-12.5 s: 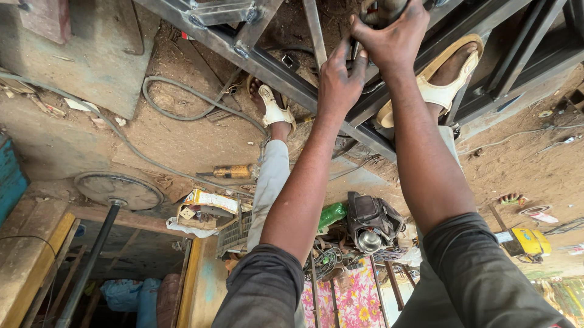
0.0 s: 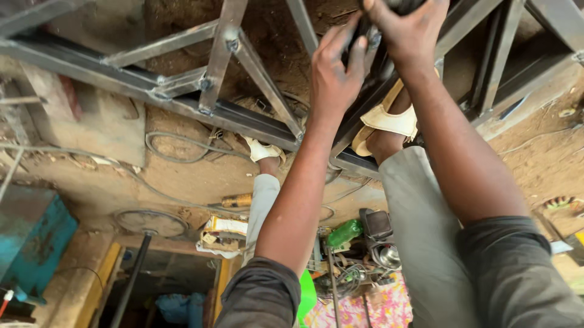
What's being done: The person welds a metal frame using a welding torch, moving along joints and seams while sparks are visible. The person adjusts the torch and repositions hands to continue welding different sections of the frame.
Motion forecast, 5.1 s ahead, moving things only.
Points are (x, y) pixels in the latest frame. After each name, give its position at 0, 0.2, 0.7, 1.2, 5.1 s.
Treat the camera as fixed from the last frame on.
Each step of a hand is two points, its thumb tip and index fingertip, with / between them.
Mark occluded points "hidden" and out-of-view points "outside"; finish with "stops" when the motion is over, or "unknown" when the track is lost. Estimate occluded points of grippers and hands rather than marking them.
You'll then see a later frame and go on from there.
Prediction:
welding electrode holder with black handle: (392, 18) (427, 57) (448, 87) (441, 85) (446, 89)
left hand: (363, 34)/(360, 7) (391, 80)/(392, 56) (424, 110)/(427, 87) (427, 108)/(424, 81) (411, 107)/(429, 81)
right hand: (374, 6)/outside (398, 62)/(446, 25) (425, 84)/(465, 72) (423, 80)/(452, 72) unknown

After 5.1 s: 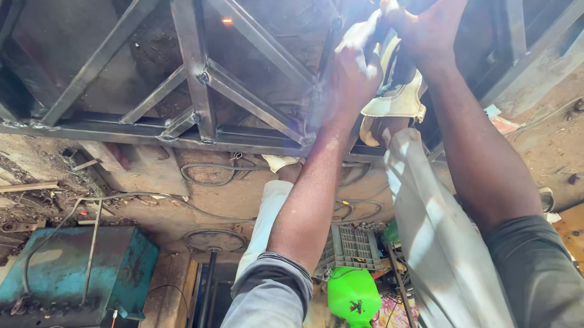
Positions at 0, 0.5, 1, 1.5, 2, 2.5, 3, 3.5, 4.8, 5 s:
welding electrode holder with black handle: (401, 11) (402, 5) (411, 4) (410, 7) (404, 7) (405, 9) (407, 8) hidden (341, 103) (301, 156)
left hand: (371, 46)/(379, 9) (369, 43)/(367, 22) (376, 42)/(381, 6) (381, 44)/(379, 10) (381, 42)/(381, 8) (379, 43)/(378, 7) (383, 38)/outside (377, 40)/(377, 5) (327, 133)/(317, 111) (297, 189)/(292, 168)

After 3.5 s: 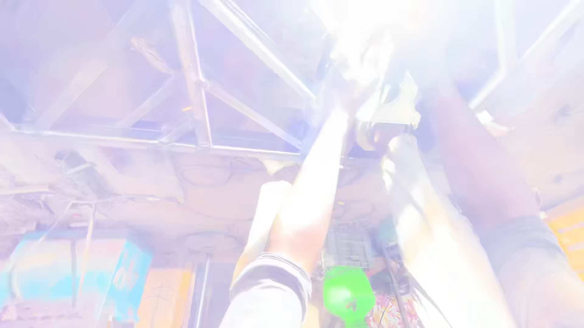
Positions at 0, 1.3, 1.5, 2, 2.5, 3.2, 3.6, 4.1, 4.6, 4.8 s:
welding electrode holder with black handle: hidden (338, 108) (298, 161) (239, 234) (222, 259) (233, 261) (233, 290) (280, 317) (307, 276) (302, 254)
left hand: (374, 48)/(374, 13) (324, 138)/(314, 116) (294, 193)/(289, 172) (250, 266)/(249, 252) (235, 291)/(226, 279) (240, 302)/(230, 281) (241, 320)/(235, 302) outside/(262, 319) (287, 289)/(284, 275) (282, 267)/(282, 254)
right hand: (389, 22)/outside (330, 128)/(341, 81) (301, 186)/(300, 136) (243, 262)/(246, 222) (220, 281)/(218, 241) (240, 263)/(241, 238) (229, 301)/(236, 274) (265, 323)/(276, 304) (289, 281)/(305, 266) (285, 261)/(300, 250)

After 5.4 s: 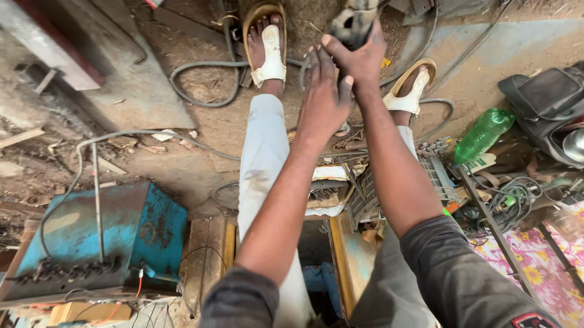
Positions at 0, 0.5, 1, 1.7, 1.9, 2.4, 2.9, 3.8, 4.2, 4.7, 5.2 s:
welding electrode holder with black handle: (354, 26) (343, 18) (345, 9) (346, 5) outside outside outside outside outside outside outside
left hand: (352, 75)/(318, 42) (366, 77)/(324, 44) (366, 78)/(326, 41) (368, 76)/(331, 44) (368, 75)/(335, 47) (369, 72)/(338, 41) (367, 74)/(337, 46) (365, 77)/(337, 49) (366, 75)/(335, 48) (369, 70)/(340, 40) (365, 74)/(338, 45)
right hand: (329, 37)/(356, 13) (320, 18)/outside (321, 15)/outside (323, 9)/outside (323, 7)/outside (324, 3)/outside (321, 4)/outside outside outside (328, 2)/outside outside

